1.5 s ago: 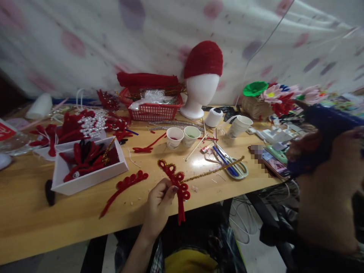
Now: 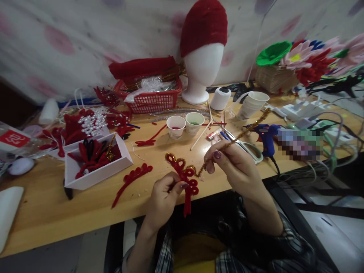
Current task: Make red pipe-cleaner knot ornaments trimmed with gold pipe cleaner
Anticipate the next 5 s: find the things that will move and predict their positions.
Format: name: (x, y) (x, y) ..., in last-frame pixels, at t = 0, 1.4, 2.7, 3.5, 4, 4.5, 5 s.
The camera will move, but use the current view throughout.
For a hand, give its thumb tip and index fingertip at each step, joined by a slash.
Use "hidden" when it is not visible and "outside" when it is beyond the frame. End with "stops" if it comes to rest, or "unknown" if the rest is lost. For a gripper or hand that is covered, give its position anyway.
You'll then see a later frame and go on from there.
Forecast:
red looped pipe-cleaner ornament: (185, 182) (185, 179) (185, 178) (183, 176) (180, 173) (158, 171) (164, 175)
gold pipe cleaner: (230, 144) (228, 159) (240, 170) (241, 178) (236, 175) (199, 177) (206, 180)
long wooden stick: (201, 136) (201, 136) (201, 136) (201, 136) (201, 136) (201, 136) (210, 130)
left hand: (186, 179)/(181, 192) (183, 176)/(182, 188) (184, 176)/(180, 188) (181, 174)/(182, 183) (180, 172)/(181, 182) (154, 170)/(158, 178) (162, 173)/(164, 182)
right hand: (213, 151)/(206, 159) (193, 171)/(194, 173) (196, 172)/(196, 177) (193, 174)/(192, 179) (191, 172)/(189, 175) (201, 145)/(197, 146) (202, 143)/(202, 146)

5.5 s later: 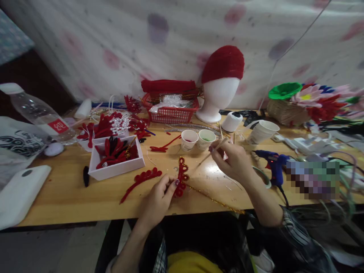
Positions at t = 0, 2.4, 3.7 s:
red looped pipe-cleaner ornament: (181, 178) (183, 164) (182, 165)
gold pipe cleaner: (213, 199) (196, 170) (194, 170)
left hand: (177, 181)/(178, 186) (180, 165)/(182, 177) (182, 171)/(184, 179)

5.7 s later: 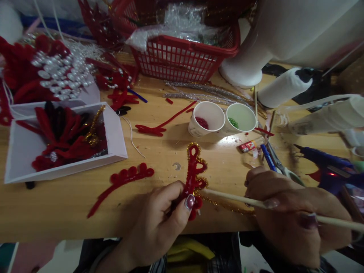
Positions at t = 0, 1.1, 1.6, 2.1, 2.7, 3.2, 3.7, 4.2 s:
red looped pipe-cleaner ornament: (193, 180) (192, 183) (192, 182) (189, 183) (184, 188) (198, 231) (198, 224) (41, 217)
gold pipe cleaner: (222, 206) (229, 217) (253, 235) (257, 240) (250, 239) outside outside (195, 170)
long wooden stick: (279, 208) (291, 189) (302, 199) (304, 191) (270, 183) (323, 185) (238, 201) hidden
left hand: (191, 195)/(191, 217) (192, 195)/(191, 216) (193, 196)/(193, 215) (189, 197)/(184, 217) (186, 204)/(180, 220) (208, 260)/(188, 254) (212, 255)/(188, 250) (63, 224)/(66, 232)
right hand: (300, 211)/(269, 209) (286, 185)/(274, 183) (275, 191)/(280, 189) (245, 180)/(243, 180) (262, 171)/(247, 164) outside/(311, 179) (258, 216)/(226, 223) unknown

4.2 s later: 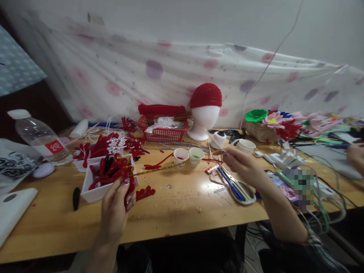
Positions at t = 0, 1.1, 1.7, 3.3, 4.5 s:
red looped pipe-cleaner ornament: (127, 178) (121, 184) (166, 176) (185, 180) (189, 178)
gold pipe cleaner: (173, 165) (149, 163) (192, 153) (215, 180) (197, 183)
left hand: (134, 180)/(129, 190) (126, 187)/(121, 204) (166, 176)/(168, 178) (189, 183)/(192, 192) (192, 180)/(197, 198)
right hand: (220, 156)/(214, 157) (219, 132)/(213, 127) (207, 177)/(223, 196) unknown

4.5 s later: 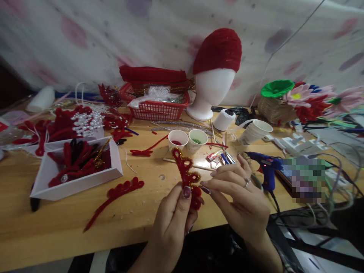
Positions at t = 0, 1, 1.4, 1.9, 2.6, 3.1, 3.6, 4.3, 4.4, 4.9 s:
red looped pipe-cleaner ornament: (187, 178) (187, 175) (185, 178) (181, 177) (179, 179) (175, 178) (181, 181) (181, 184) (181, 186) (171, 183)
gold pipe cleaner: (199, 185) (195, 180) (192, 182) (189, 181) (186, 185) (204, 202) (201, 204) stops
left hand: (193, 184)/(197, 207) (188, 186)/(193, 203) (187, 182)/(196, 201) (181, 187)/(186, 194) (178, 191)/(183, 207) (175, 188)/(180, 205) (182, 191)/(183, 207) (180, 197)/(186, 208) (180, 198)/(184, 211) (171, 192)/(172, 209)
right hand: (209, 183)/(204, 188) (198, 179)/(196, 182) (196, 182)/(194, 183) (193, 184)/(190, 183) (190, 189)/(187, 189) (196, 180)/(189, 177) (191, 184)/(187, 187) (192, 188)/(188, 185) (190, 188)/(186, 190) (194, 186)/(188, 181)

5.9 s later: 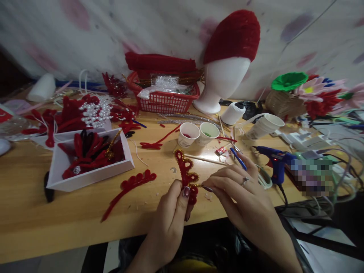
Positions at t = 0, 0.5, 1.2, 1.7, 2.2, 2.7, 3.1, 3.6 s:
red looped pipe-cleaner ornament: (188, 178) (186, 180) (188, 182) (189, 183) (191, 184) (190, 182) (190, 182) (202, 191)
gold pipe cleaner: (200, 186) (194, 184) (210, 187) (209, 193) (210, 194) (209, 192) (214, 190) (212, 202)
left hand: (189, 187)/(190, 204) (194, 192)/(190, 193) (196, 190)/(195, 204) (201, 194)/(200, 207) (204, 195)/(201, 211) (203, 193)/(202, 209) (199, 193)/(200, 211) (205, 203)/(204, 220)
right hand: (214, 184)/(206, 190) (205, 194)/(201, 188) (220, 187)/(216, 180) (228, 189)/(217, 193) (228, 188)/(217, 193) (225, 186)/(216, 190) (218, 187)/(213, 188) (214, 197)/(211, 190)

